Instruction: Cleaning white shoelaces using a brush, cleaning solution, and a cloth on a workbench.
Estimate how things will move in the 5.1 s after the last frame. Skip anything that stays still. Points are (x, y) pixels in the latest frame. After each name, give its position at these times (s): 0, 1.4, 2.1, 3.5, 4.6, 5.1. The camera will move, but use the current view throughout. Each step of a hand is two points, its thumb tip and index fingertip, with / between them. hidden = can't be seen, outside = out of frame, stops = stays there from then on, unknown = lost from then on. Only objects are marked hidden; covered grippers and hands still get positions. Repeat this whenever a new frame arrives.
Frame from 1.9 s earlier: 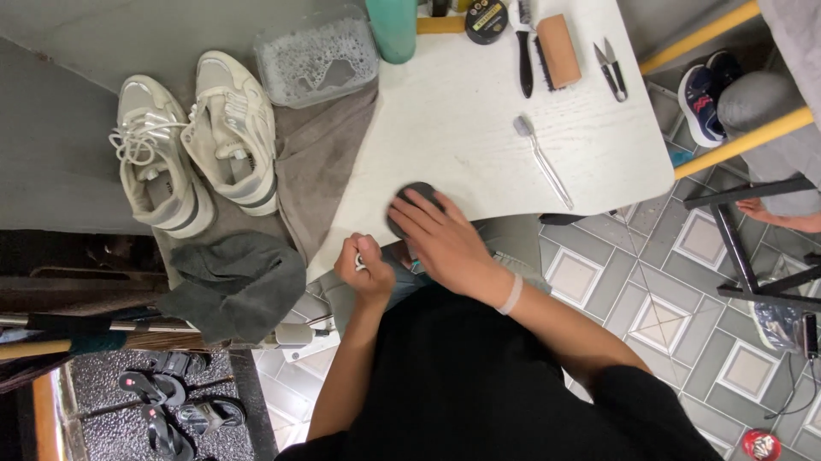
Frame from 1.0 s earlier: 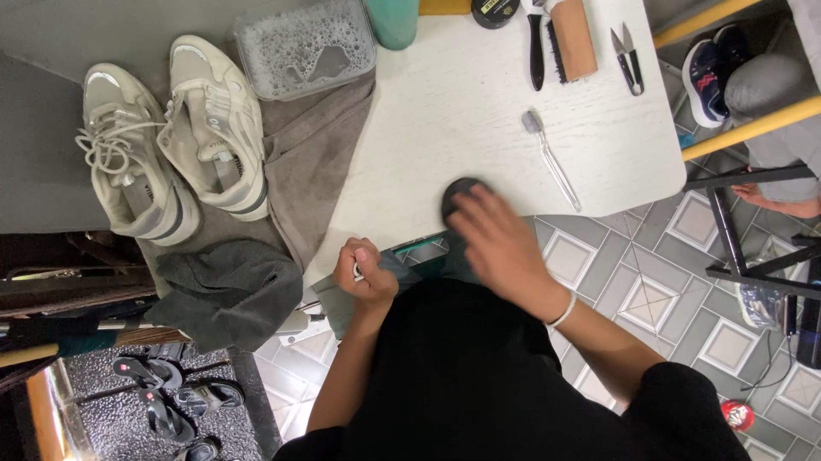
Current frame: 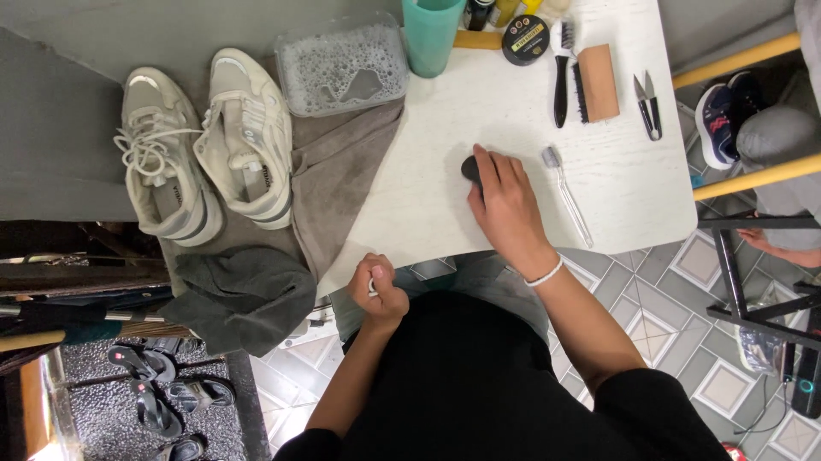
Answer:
round black sponge: (480, 169) hidden (504, 93) (497, 152) (456, 199) (475, 200)
bundled white shoelace: (373, 287) (386, 286) (412, 285) (423, 290) stops
left hand: (371, 266)/(390, 284) (399, 264)/(395, 292) (430, 268)/(416, 293) (436, 271)/(425, 293) stops
right hand: (474, 184)/(472, 150) (254, 5)/(290, 24) (531, 113)/(511, 97) (510, 166)/(491, 144) (479, 210)/(442, 209) (488, 218)/(461, 215)

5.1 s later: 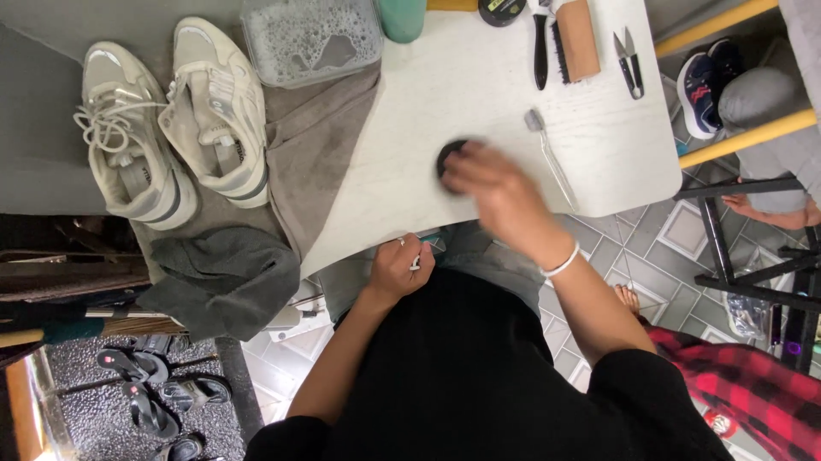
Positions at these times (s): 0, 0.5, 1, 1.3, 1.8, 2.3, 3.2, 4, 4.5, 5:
round black sponge: (459, 165) (468, 206) (492, 186) (486, 182) (481, 166) (418, 181) (502, 172) (486, 161) (516, 195) (435, 188)
bundled white shoelace: (416, 262) (415, 261) (413, 260) (408, 262) (414, 260) (418, 257) (417, 262) (417, 263) (396, 268) (373, 268)
left hand: (425, 244)/(417, 261) (422, 240)/(418, 260) (422, 240)/(417, 261) (418, 241)/(411, 262) (424, 239)/(419, 261) (424, 236)/(419, 254) (421, 244)/(412, 265) (422, 243)/(415, 263) (402, 246)/(398, 269) (377, 240)/(379, 274)
right hand: (473, 183)/(446, 182) (486, 223)/(454, 228) (500, 201)/(475, 193) (491, 201)/(472, 189) (494, 183)/(468, 173) (433, 193)/(403, 199) (518, 186)/(488, 182) (494, 182)/(473, 162) (517, 215)/(504, 194) (436, 210)/(416, 196)

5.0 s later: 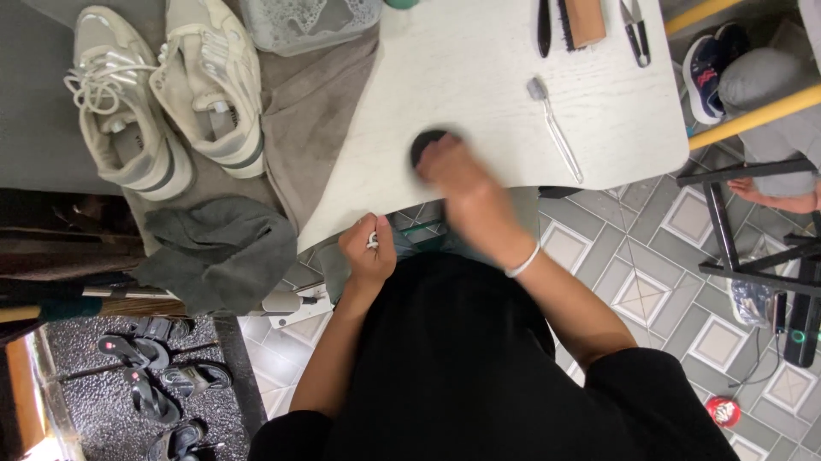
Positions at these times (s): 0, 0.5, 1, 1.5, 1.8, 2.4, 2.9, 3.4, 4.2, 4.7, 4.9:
round black sponge: (435, 154) (428, 184) (392, 176) (433, 149) (461, 62) (480, 96) (479, 141) (373, 6) hidden hidden hidden
bundled white shoelace: (372, 241) (377, 225) (361, 234) (361, 223) (352, 228) (348, 230) (342, 226) (361, 225) (381, 221) stops
left hand: (375, 212)/(378, 248) (368, 200)/(386, 233) (350, 212)/(371, 242) (354, 201)/(372, 221) (341, 204)/(361, 226) (335, 208)/(353, 231) (329, 203)/(350, 226) (351, 205)/(370, 228) (376, 196)/(386, 226) stops
right hand: (436, 175)/(415, 163) (428, 211)/(408, 204) (398, 197)/(374, 196) (434, 175)/(416, 169) (479, 83)/(460, 63) (492, 117)/(474, 99) (490, 122)/(511, 106) outside/(357, 12) outside outside outside

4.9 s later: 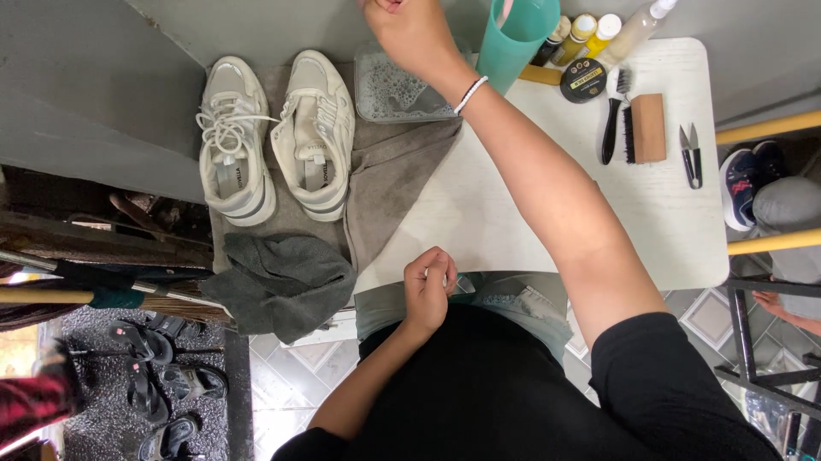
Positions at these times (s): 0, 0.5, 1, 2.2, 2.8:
round black sponge: hidden (389, 23) hidden (396, 93) (385, 163)
bundled white shoelace: (444, 279) (451, 279) (452, 281) (450, 277) (463, 272)
left hand: (444, 255)/(450, 284) (450, 256)/(454, 284) (451, 257)/(455, 286) (445, 255)/(446, 290) (473, 258)/(486, 250)
right hand: (375, 1)/(407, 9) (386, 25)/(358, 14) (377, 16)/(420, 66) (389, 117)/(388, 88) (376, 162)/(378, 125)

